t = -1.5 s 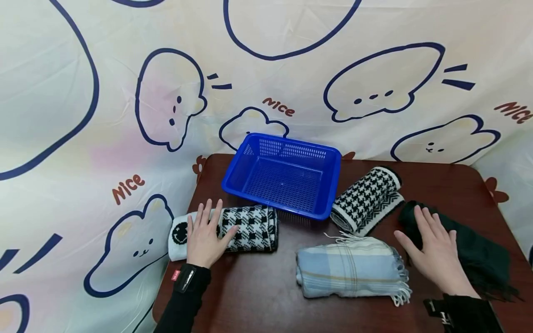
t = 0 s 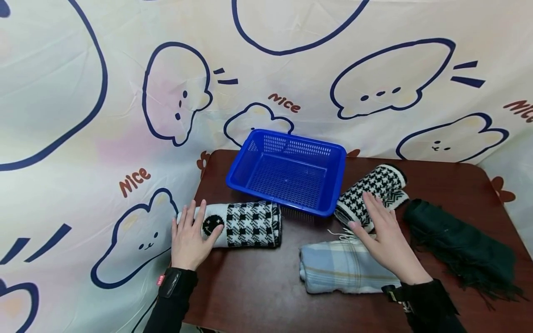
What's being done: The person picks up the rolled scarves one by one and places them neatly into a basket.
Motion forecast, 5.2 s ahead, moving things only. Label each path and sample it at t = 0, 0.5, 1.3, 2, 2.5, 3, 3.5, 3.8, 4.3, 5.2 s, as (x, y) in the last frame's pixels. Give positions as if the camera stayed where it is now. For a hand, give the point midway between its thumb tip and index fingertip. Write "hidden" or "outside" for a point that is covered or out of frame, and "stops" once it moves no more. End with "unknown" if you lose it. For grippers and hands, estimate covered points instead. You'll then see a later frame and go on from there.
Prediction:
right hand: (366, 208) (353, 207) (313, 210) (290, 217) (283, 220) (285, 221) unknown

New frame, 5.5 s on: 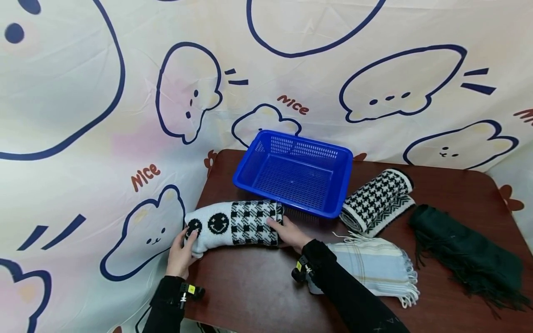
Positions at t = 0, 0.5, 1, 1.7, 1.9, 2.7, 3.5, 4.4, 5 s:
black and white smiley-face scarf: (235, 223) (234, 223) (232, 224) (230, 224) (229, 223) (228, 213) (247, 195) (270, 181) (281, 174)
left hand: (199, 228) (199, 230) (198, 232) (196, 233) (192, 232) (186, 216) (204, 196) (229, 177) (239, 171)
right hand: (285, 217) (283, 216) (282, 221) (275, 221) (275, 222) (279, 218) (298, 203) (326, 192) (337, 187)

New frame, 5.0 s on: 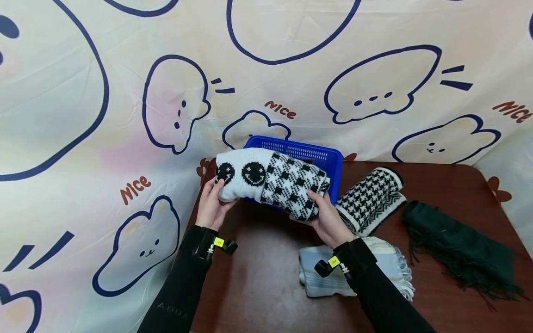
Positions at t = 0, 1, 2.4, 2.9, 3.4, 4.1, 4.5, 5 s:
black and white smiley-face scarf: (272, 179) (279, 170) (283, 163) (284, 163) stops
left hand: (230, 177) (241, 170) (248, 161) (250, 160) (250, 159) (255, 158) (258, 157) (260, 157)
right hand: (327, 188) (332, 177) (330, 168) (333, 169) (331, 170) (332, 167) stops

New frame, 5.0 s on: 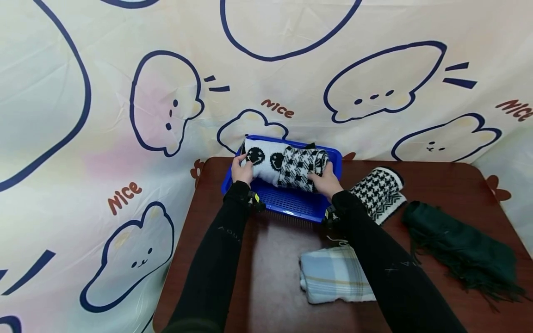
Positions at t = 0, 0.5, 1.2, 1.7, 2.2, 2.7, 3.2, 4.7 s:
left hand: (257, 158) (257, 157) (260, 157) (262, 164) (264, 163) (283, 161) (315, 169) (370, 215)
right hand: (328, 165) (330, 163) (327, 163) (322, 167) (324, 164) (335, 152) (366, 146) (403, 160)

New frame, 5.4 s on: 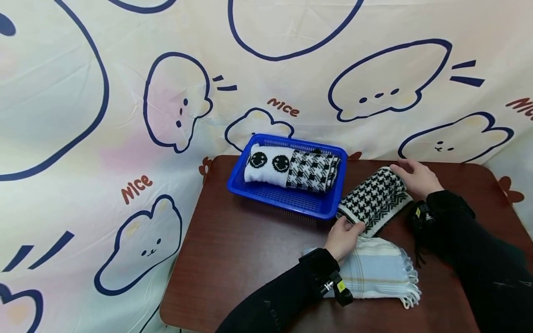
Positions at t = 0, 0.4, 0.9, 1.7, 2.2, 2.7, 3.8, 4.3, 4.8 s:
black and white houndstooth scarf: (375, 199) (376, 198) (378, 197) (376, 196) (375, 197) (374, 197) (387, 182) (390, 178) (369, 175)
left hand: (363, 220) (359, 218) (360, 216) (354, 213) (356, 211) (356, 215) (367, 202) (360, 195) (331, 187)
right hand: (406, 162) (410, 163) (408, 166) (408, 175) (408, 177) (408, 178) (430, 167) unknown

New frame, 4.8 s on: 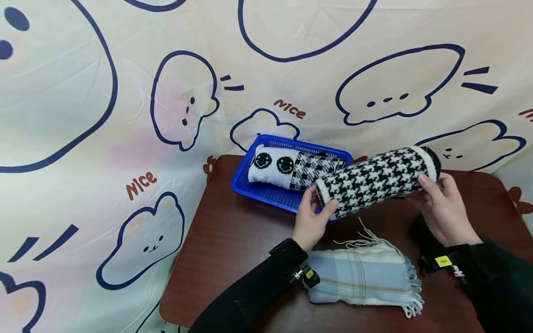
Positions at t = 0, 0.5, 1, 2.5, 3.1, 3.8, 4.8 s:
black and white houndstooth scarf: (377, 181) (337, 185) (310, 189) (279, 185) (282, 184) (285, 188) (286, 189)
left hand: (336, 191) (299, 189) (275, 189) (251, 176) (258, 172) (262, 169) (265, 173)
right hand: (430, 178) (392, 185) (361, 191) (331, 184) (329, 185) (324, 190) (324, 198)

